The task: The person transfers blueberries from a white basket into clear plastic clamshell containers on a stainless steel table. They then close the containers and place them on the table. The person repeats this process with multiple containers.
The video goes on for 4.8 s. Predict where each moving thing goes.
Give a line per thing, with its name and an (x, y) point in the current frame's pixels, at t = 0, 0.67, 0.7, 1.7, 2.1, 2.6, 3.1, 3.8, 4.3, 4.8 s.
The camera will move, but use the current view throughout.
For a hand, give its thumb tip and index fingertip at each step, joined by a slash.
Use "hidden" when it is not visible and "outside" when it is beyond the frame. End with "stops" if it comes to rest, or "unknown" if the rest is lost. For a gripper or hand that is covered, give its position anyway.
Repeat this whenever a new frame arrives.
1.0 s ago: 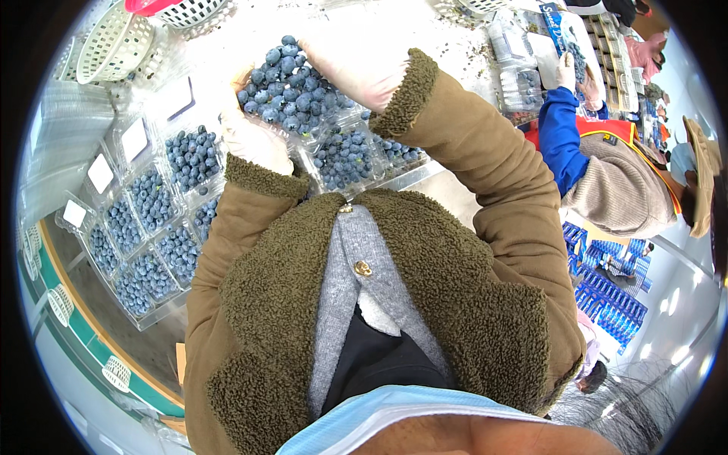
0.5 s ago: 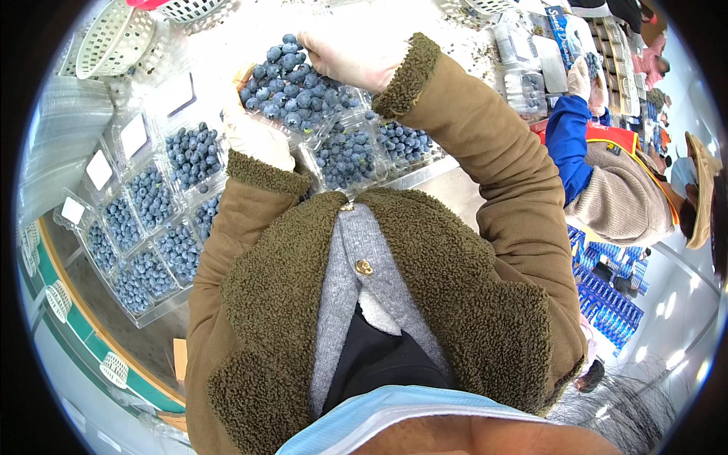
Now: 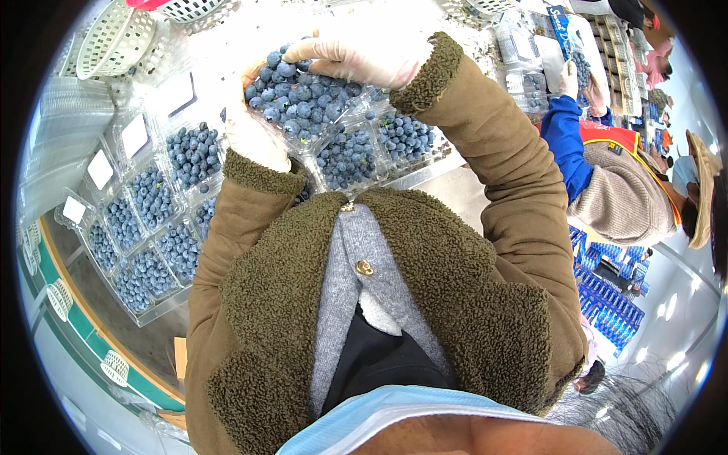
clear plastic clamshell of blueberries: (297, 94) (303, 91) (303, 91) (301, 91) (298, 89) (286, 92) (273, 101) (299, 92) (299, 85) (295, 81)
small handful of blueberries: hidden (369, 42) (369, 42) hidden hidden outside hidden hidden hidden hidden
left hand: (237, 73)/(270, 59) (237, 68)/(272, 54) (237, 68)/(272, 54) (231, 70)/(273, 58) (230, 77)/(264, 59) (222, 83)/(250, 69) (208, 96)/(236, 82) (236, 69)/(269, 55) (233, 66)/(265, 51) (241, 65)/(283, 50)
right hand: (291, 67)/(295, 66) (327, 73)/(312, 55) (327, 72)/(313, 54) (335, 63)/(329, 46) (317, 49)/(325, 58) (295, 9)/(299, 5) outside (315, 54)/(299, 44) outside (324, 103)/(310, 107)

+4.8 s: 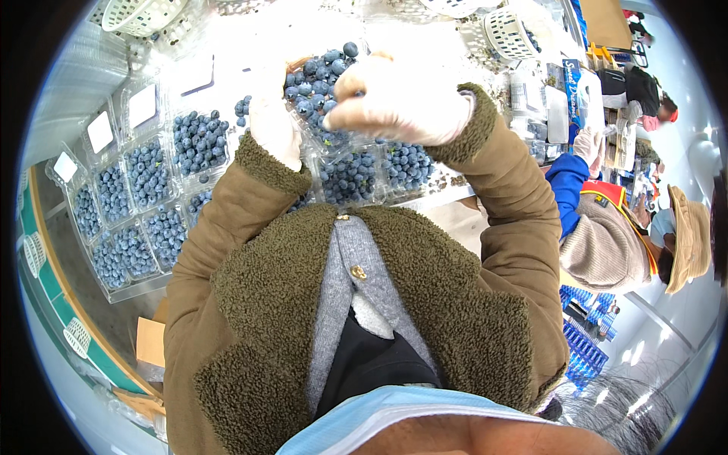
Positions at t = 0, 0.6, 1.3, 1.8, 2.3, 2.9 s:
clear plastic clamshell of blueberries: (322, 92) (324, 78) (301, 98) (336, 94) (343, 117) (348, 114)
left hand: (273, 63)/(317, 58) (259, 66)/(285, 60) (237, 75)/(270, 68) (284, 54)/(314, 56) (308, 88)/(326, 70) (298, 73)/(329, 74)
right hand: (349, 122)/(336, 123) (302, 134)/(299, 128) outside (362, 91)/(349, 67) (370, 117)/(344, 93) (415, 102)/(409, 78)

